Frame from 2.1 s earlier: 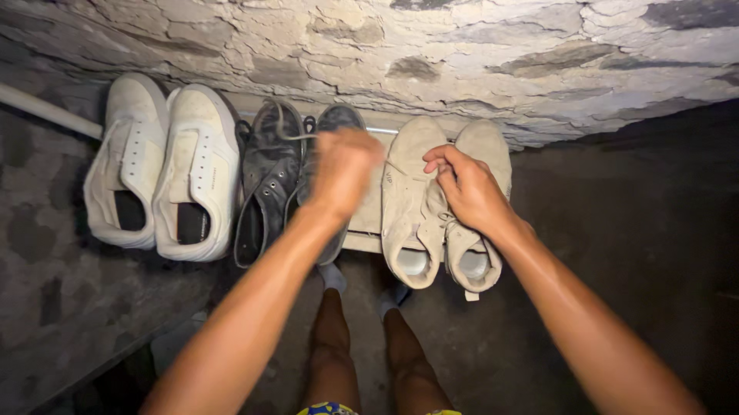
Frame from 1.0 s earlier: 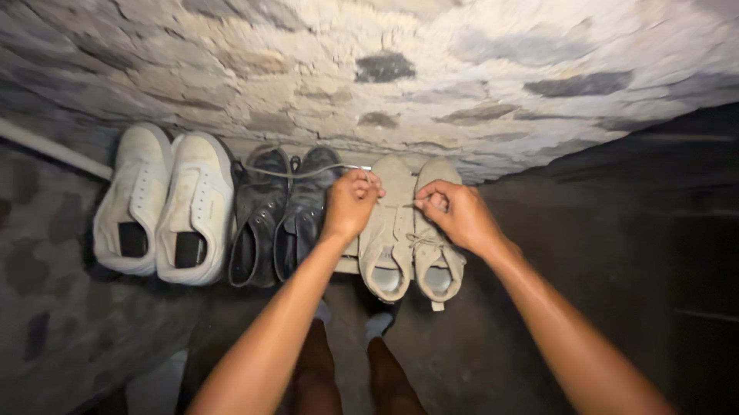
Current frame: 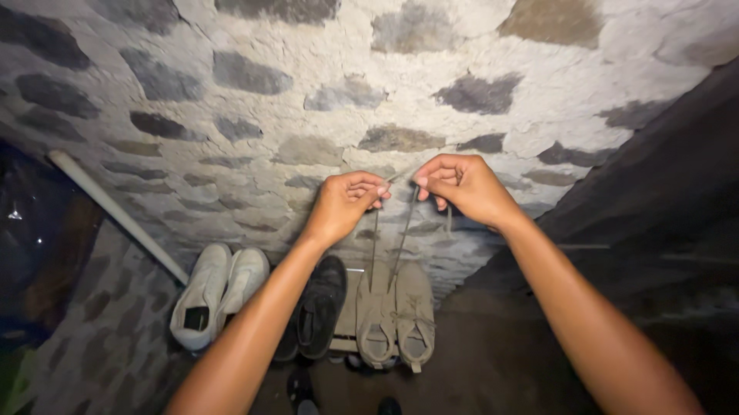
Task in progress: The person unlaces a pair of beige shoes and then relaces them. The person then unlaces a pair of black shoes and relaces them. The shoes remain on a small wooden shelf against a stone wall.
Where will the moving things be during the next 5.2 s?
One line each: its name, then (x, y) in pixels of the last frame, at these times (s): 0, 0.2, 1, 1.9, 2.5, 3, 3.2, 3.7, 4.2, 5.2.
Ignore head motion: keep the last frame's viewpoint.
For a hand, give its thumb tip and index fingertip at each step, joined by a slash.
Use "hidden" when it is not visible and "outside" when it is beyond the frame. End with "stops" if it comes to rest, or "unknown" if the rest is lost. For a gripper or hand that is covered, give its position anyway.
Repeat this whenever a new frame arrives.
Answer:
beige suede shoe: (375, 317) (375, 317) (375, 317) (385, 306) (382, 300) stops
beige shoelace: (390, 236) (391, 227) (379, 291) (379, 295) (384, 253) (395, 204) (397, 201) (406, 182) (408, 184) (412, 216)
left hand: (381, 190)/(385, 186) (385, 173)/(392, 170) (371, 298)/(367, 303) (351, 281)/(348, 281) (357, 199)/(365, 197) (384, 128)/(391, 127) (391, 113)/(400, 112) (415, 95)/(415, 72) (427, 97)/(422, 86) (335, 117)/(337, 102)
right hand: (422, 181)/(416, 182) (424, 160)/(417, 161) (398, 306)/(404, 298) (394, 311)/(408, 306) (435, 198)/(428, 201) (438, 131)/(425, 131) (438, 118)/(422, 121) (436, 101)/(432, 99) (446, 94)/(440, 89) (446, 131)/(441, 132)

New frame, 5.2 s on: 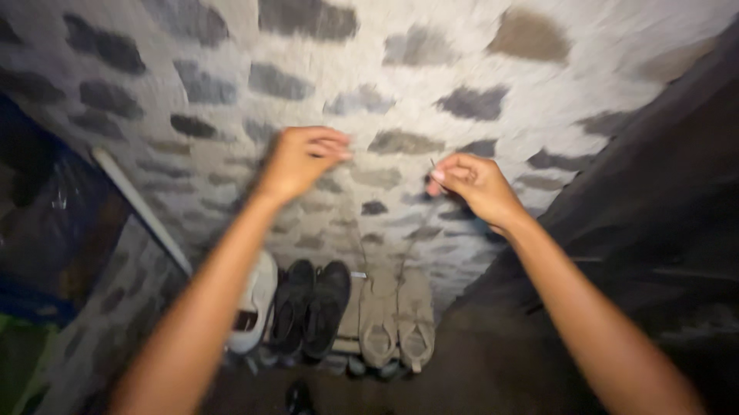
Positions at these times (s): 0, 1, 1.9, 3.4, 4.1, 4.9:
beige suede shoe: (378, 317) (381, 347) (381, 343) (371, 332) (372, 337) (376, 336)
beige shoelace: (404, 251) (358, 306) (366, 316) (360, 292) (354, 298) (357, 287)
left hand: (340, 159)/(343, 145) (373, 346)/(363, 326) (366, 335)/(370, 335) (359, 297)/(360, 294) (348, 302)/(349, 302) (379, 304)/(381, 300)
right hand: (438, 176)/(434, 177) (382, 333)/(381, 327) (376, 332)/(375, 326) (369, 316)/(367, 311) (372, 319)/(373, 313) (388, 274)/(387, 275)

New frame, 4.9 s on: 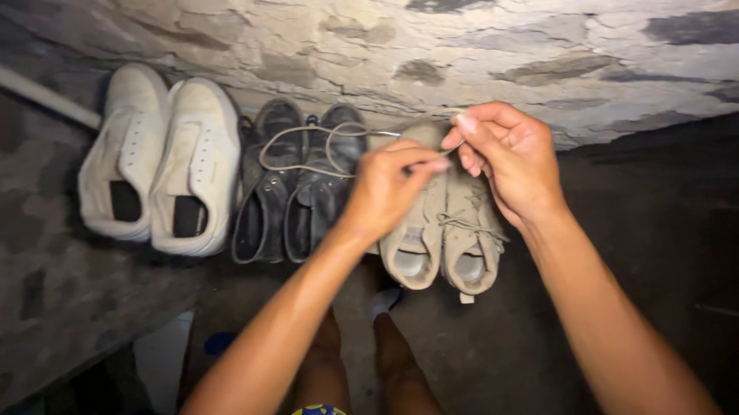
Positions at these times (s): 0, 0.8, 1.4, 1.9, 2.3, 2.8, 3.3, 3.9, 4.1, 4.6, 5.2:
beige shoelace: (398, 138) (415, 179) (428, 161) (385, 178) (364, 172) (365, 169) (369, 166) (473, 153) (480, 164) (476, 153) (466, 182)
left hand: (435, 170)/(437, 161) (394, 194)/(384, 146) (442, 138)/(443, 111) (419, 174)/(423, 168) (428, 198)/(427, 192) (431, 202)/(429, 195) (437, 197)/(426, 185) (494, 132)/(501, 126) (479, 182)/(472, 165) (468, 150)/(481, 132) (457, 195)/(453, 187)
right hand: (465, 122)/(459, 122) (493, 148)/(477, 149) (448, 200)/(446, 172) (426, 214)/(431, 204) (444, 211)/(450, 190) (441, 208)/(446, 188) (448, 200)/(449, 190) (458, 188)/(466, 183) (513, 142)/(501, 142) (488, 164)/(476, 163) (513, 150)/(495, 150)

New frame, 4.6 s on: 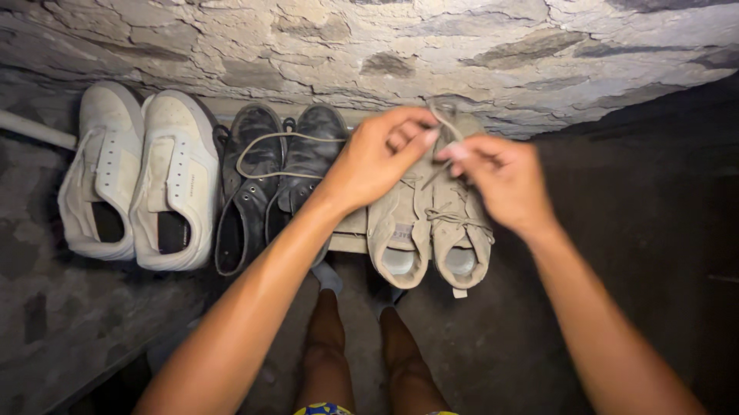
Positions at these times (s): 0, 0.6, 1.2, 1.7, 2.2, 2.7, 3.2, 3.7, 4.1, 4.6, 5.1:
beige shoelace: (439, 144) (432, 175) (392, 174) (375, 170) (364, 153) (357, 168) (350, 176) (353, 177) (354, 178) (368, 173) (371, 152)
left hand: (429, 143)/(441, 123) (425, 189)/(421, 182) (378, 187)/(378, 179) (367, 174)/(364, 168) (336, 154)/(338, 146) (392, 212)/(360, 185) (372, 212)/(371, 199) (371, 211)/(368, 203) (369, 206)/(371, 199) (370, 198)/(366, 190) (368, 155)/(378, 145)
right hand: (453, 154)/(443, 154) (474, 138)/(458, 139) (525, 114)/(507, 109) (495, 132)/(494, 122) (492, 140)/(481, 139) (468, 152)/(458, 151) (393, 217)/(390, 208) (391, 216)/(388, 207) (387, 213)/(388, 204) (379, 184)/(383, 178) (382, 165)/(374, 171)

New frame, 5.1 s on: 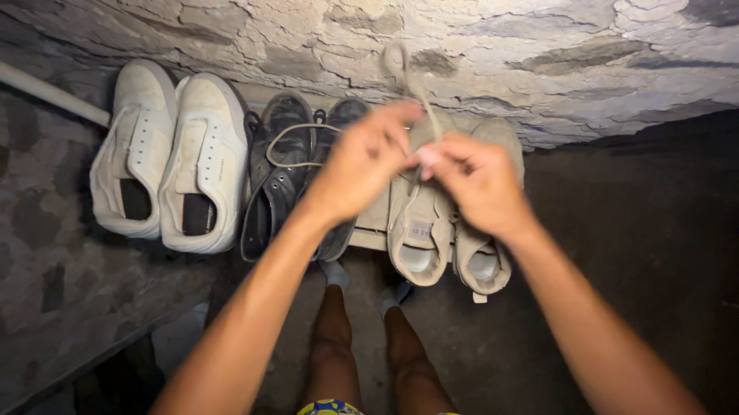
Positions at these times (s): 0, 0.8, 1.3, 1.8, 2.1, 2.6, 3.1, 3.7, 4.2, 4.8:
beige shoelace: (416, 144) (392, 155) (372, 183) (403, 155) (429, 162) (422, 171) (413, 176) (384, 167) stops
left hand: (414, 147)/(425, 138) (384, 137)/(388, 152) (307, 141)/(291, 160) (374, 163)/(365, 161) (473, 165)/(478, 134) (480, 148)/(488, 141) (431, 158)/(417, 151) (431, 200)/(430, 195) stops
right hand: (424, 158)/(413, 163) (424, 183)/(415, 169) (437, 138)/(441, 138) (561, 113)/(536, 114) (465, 171)/(459, 185) (432, 198)/(432, 205) (445, 203)/(445, 186) (452, 211)/(458, 194) (453, 212)/(456, 191) (448, 210)/(450, 193)

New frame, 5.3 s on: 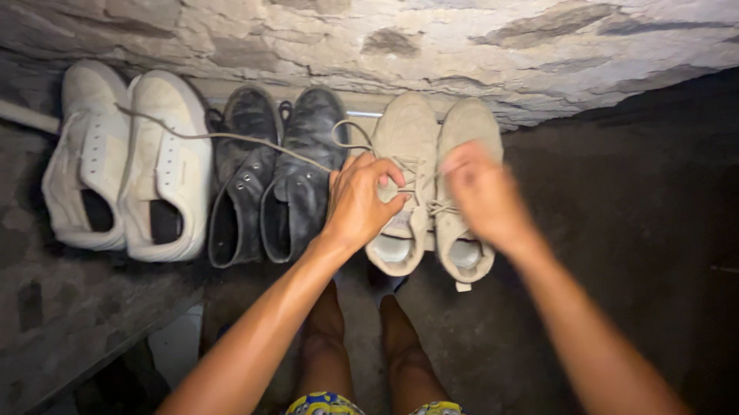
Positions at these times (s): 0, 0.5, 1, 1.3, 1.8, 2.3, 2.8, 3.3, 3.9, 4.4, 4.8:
beige suede shoe: (402, 184) (399, 184) (400, 183) (399, 184) (401, 181) (407, 180) (407, 180) (400, 176) (382, 178) stops
beige shoelace: (367, 161) (367, 159) (386, 174) (392, 182) (405, 183) (401, 147) (405, 139) (393, 165) (357, 180) stops
left hand: (404, 199)/(398, 186) (395, 202)/(374, 180) (387, 195)/(370, 178) (385, 193)/(369, 180) (398, 188)/(379, 173) (384, 140)/(390, 132) (405, 173)/(385, 164) (430, 230)/(409, 195) (392, 245)/(390, 216) (394, 243)/(391, 223) (390, 239)/(391, 229)
right hand: (462, 173)/(455, 170) (430, 198)/(429, 180) (432, 194)/(433, 179) (473, 152)/(476, 148) (504, 139)/(510, 133) (523, 162)/(515, 149) (541, 169)/(520, 160) (486, 174)/(473, 177) (416, 213)/(412, 209) stops

